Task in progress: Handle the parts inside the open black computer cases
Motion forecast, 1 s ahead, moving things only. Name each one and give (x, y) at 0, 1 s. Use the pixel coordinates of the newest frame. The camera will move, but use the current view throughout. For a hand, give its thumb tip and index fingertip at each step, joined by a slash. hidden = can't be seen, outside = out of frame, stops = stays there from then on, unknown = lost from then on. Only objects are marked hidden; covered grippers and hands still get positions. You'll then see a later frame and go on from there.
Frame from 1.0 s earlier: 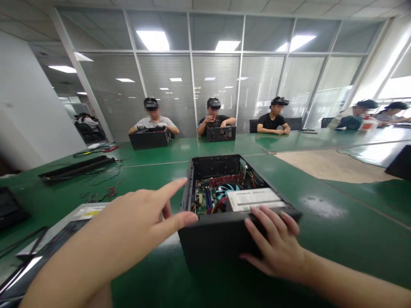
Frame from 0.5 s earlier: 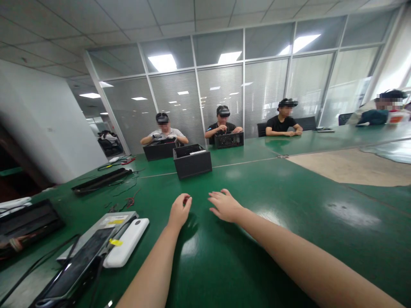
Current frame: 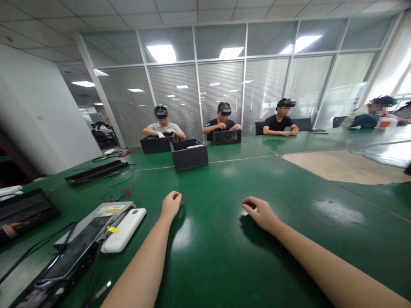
left hand: (181, 195)/(181, 197) (192, 202)/(191, 200)

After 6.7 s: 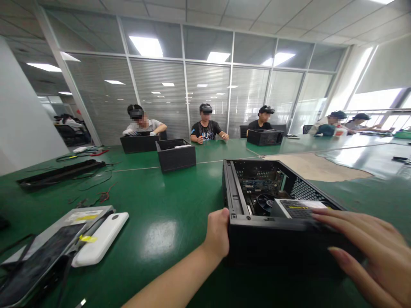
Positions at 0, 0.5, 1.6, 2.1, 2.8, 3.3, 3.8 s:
open black computer case with black fan and yellow-labeled power supply: (276, 214) (276, 222) (216, 203) (216, 201) (215, 203) stops
left hand: (225, 209)/(235, 227) (226, 227)/(220, 227) (176, 184)/(183, 182) stops
right hand: (335, 249)/(320, 218) (338, 244)/(320, 225) (235, 204)/(229, 193) stops

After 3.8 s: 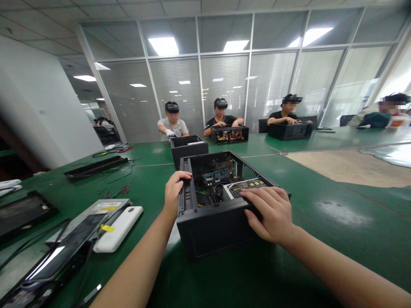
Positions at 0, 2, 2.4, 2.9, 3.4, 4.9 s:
open black computer case with black fan and yellow-labeled power supply: (223, 204) (185, 161) (177, 149) stops
left hand: (183, 183)/(191, 180) (161, 234)/(131, 263) (200, 218)/(187, 228) (190, 201)/(189, 201) (193, 206)/(192, 203) (193, 204)/(191, 201)
right hand: (248, 211)/(241, 196) (187, 188)/(182, 170) (199, 201)/(196, 194) (246, 225)/(240, 218) (249, 217)/(245, 214) (247, 217)/(244, 215)

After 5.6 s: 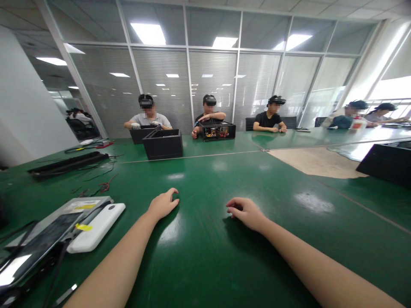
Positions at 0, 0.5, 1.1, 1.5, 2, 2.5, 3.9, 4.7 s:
open black computer case with red card: (387, 163) (387, 163) (387, 163) (387, 163) (387, 163) (387, 163) (329, 177) (265, 179)
right hand: (229, 210)/(226, 209) (230, 211)/(227, 210) (229, 211)/(227, 211) (229, 211)/(227, 211) (229, 211)/(227, 211) (229, 212)/(227, 212) (247, 155)/(259, 147) (261, 189)/(250, 177)

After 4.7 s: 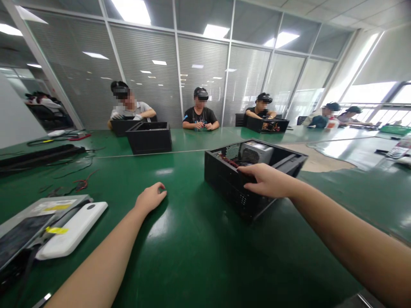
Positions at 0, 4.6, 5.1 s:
open black computer case with red card: (254, 175) hidden (251, 208)
right hand: (249, 184)/(239, 173) (278, 162)/(279, 155) unknown

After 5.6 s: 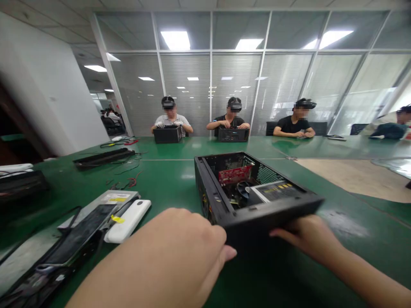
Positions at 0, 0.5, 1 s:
open black computer case with red card: (250, 197) (190, 143) (190, 143)
left hand: (238, 258)/(212, 271) (212, 204)/(206, 209) (198, 197)/(196, 204)

